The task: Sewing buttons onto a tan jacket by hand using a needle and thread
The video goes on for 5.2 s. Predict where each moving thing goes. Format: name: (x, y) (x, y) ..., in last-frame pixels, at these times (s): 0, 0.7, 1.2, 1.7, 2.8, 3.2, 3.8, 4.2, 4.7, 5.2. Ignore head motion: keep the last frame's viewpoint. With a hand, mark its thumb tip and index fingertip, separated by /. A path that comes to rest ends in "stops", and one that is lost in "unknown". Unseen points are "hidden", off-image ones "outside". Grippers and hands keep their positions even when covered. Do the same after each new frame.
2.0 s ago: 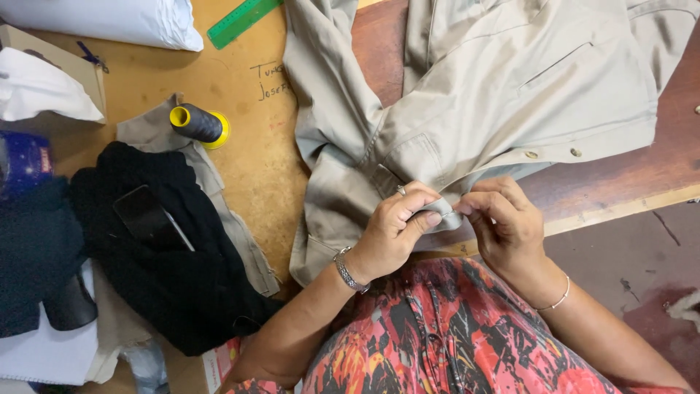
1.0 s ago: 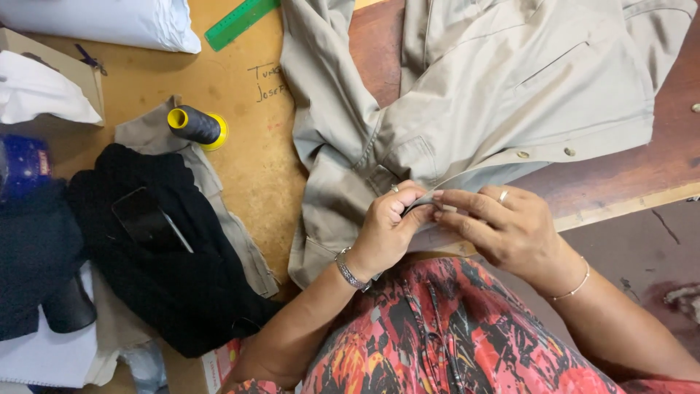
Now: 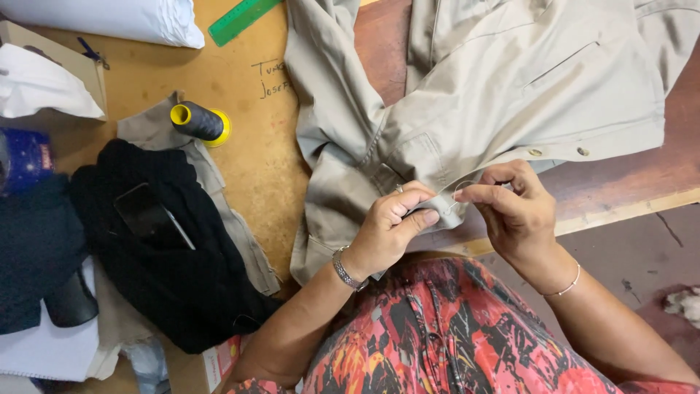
sewing needle with thread: (453, 200) (448, 204) (452, 203) hidden (491, 251) (453, 313) (455, 205) (448, 203) (447, 204) (456, 206)
right hand: (472, 186)/(459, 194) (464, 189)/(454, 199) (454, 196)/(465, 192) (435, 233)/(424, 226) (540, 261)/(536, 271) (484, 314)/(465, 321) (470, 192)/(464, 197) (463, 190)/(456, 198) (455, 191)/(453, 201) (463, 199)/(464, 187)

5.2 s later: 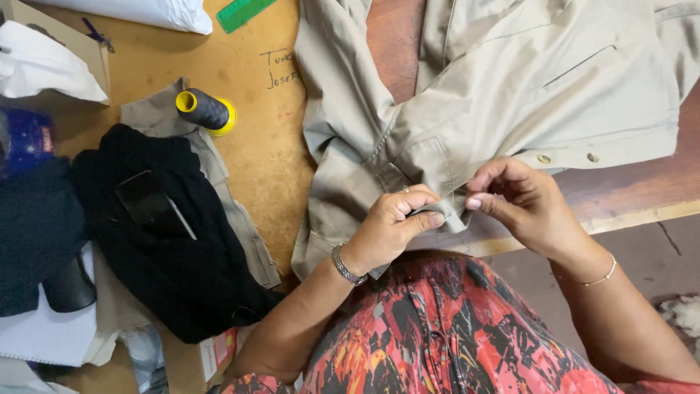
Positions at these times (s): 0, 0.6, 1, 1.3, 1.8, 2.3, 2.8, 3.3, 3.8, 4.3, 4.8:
sewing needle with thread: (464, 208) (432, 264) (406, 312) (458, 233) (454, 202) (451, 204) (452, 204) (451, 207) (441, 219) (427, 290) (435, 303)
right hand: (472, 201)/(474, 189) (463, 215)/(436, 207) (400, 309)/(417, 306) (470, 239)/(467, 240) (468, 191)/(463, 194) (464, 191)/(460, 197) (469, 188)/(460, 194) (464, 195)/(456, 201) (459, 217)/(446, 216) (432, 291)/(429, 285) (442, 297)/(444, 307)

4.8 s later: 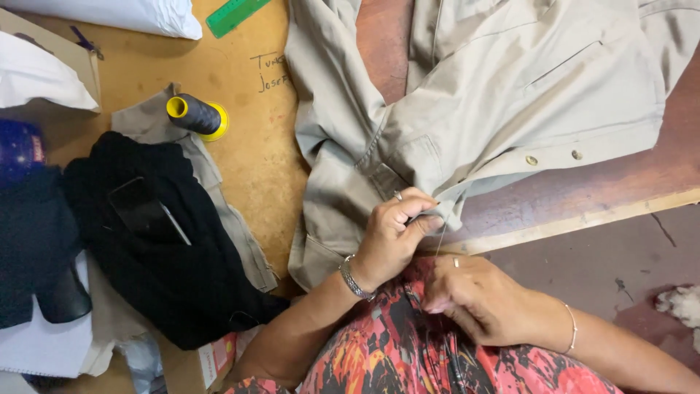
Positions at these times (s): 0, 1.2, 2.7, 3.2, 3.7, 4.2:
sewing needle with thread: (429, 304) hidden (533, 249) (641, 141) hidden hidden
left hand: (440, 217)/(437, 212) (435, 212)/(432, 214) (535, 253)/(519, 256) (690, 277)/(660, 281) (648, 230)/(636, 217) outside
right hand: (436, 298)/(438, 308) (438, 200)/(470, 226) (544, 237)/(539, 235) (656, 142)/(652, 146) (591, 99)/(591, 80) outside

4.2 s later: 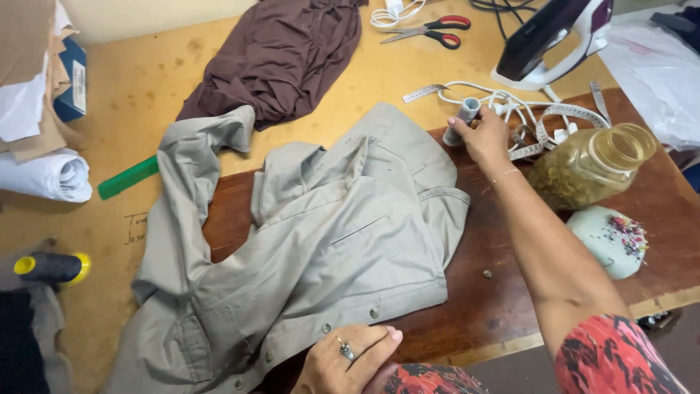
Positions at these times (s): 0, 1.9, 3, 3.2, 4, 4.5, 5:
grey thread spool: (460, 123) outside outside outside (513, 208) stops
left hand: (393, 357)/(397, 334) outside unknown
right hand: (450, 123)/(467, 123) outside outside outside/(546, 384) outside/(493, 387) outside (400, 365)/(396, 350)

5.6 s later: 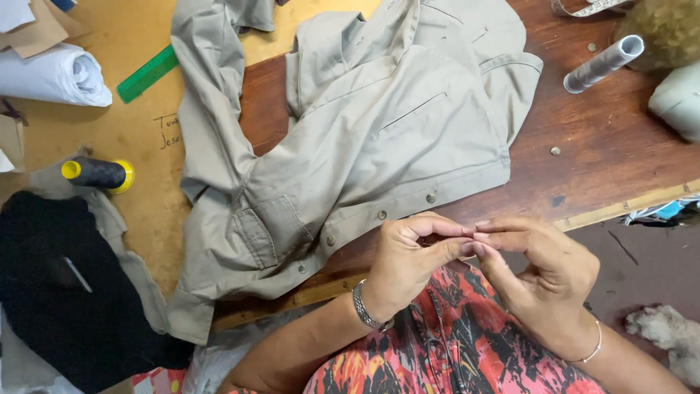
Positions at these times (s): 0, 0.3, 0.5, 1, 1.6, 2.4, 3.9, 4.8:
sewing needle with thread: (472, 236) (470, 238) (470, 240) (469, 239) (479, 233) (464, 225) (465, 228) (468, 231)
left hand: (472, 247)/(470, 235) (470, 247)/(474, 239) (471, 248)/(475, 241) (468, 246)/(473, 238) (457, 231)/(463, 220) (461, 236)/(463, 223) (464, 233)/(463, 227) (472, 239)/(466, 221)
right hand: (479, 241)/(483, 242) (474, 244)/(476, 247) (474, 244)/(479, 247) (471, 244)/(478, 245) (487, 239)/(489, 246) (468, 230)/(472, 232) (468, 231)/(473, 235) (479, 235)/(476, 230)

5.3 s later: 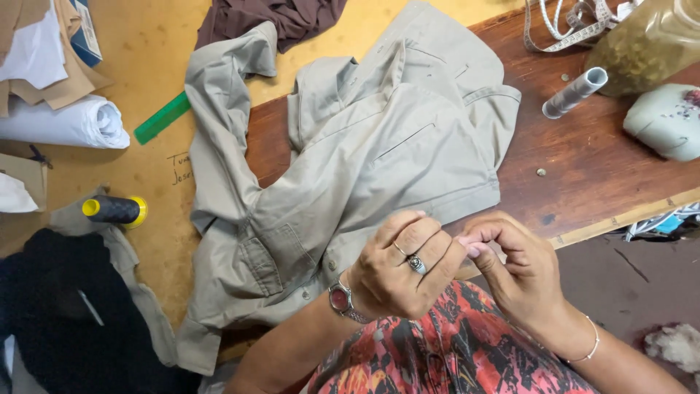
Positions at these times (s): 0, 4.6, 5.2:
sewing needle with thread: (462, 243) (525, 93) hidden
left hand: (455, 256)/(463, 238) (434, 80)/(522, 20) (318, 203)/(321, 204)

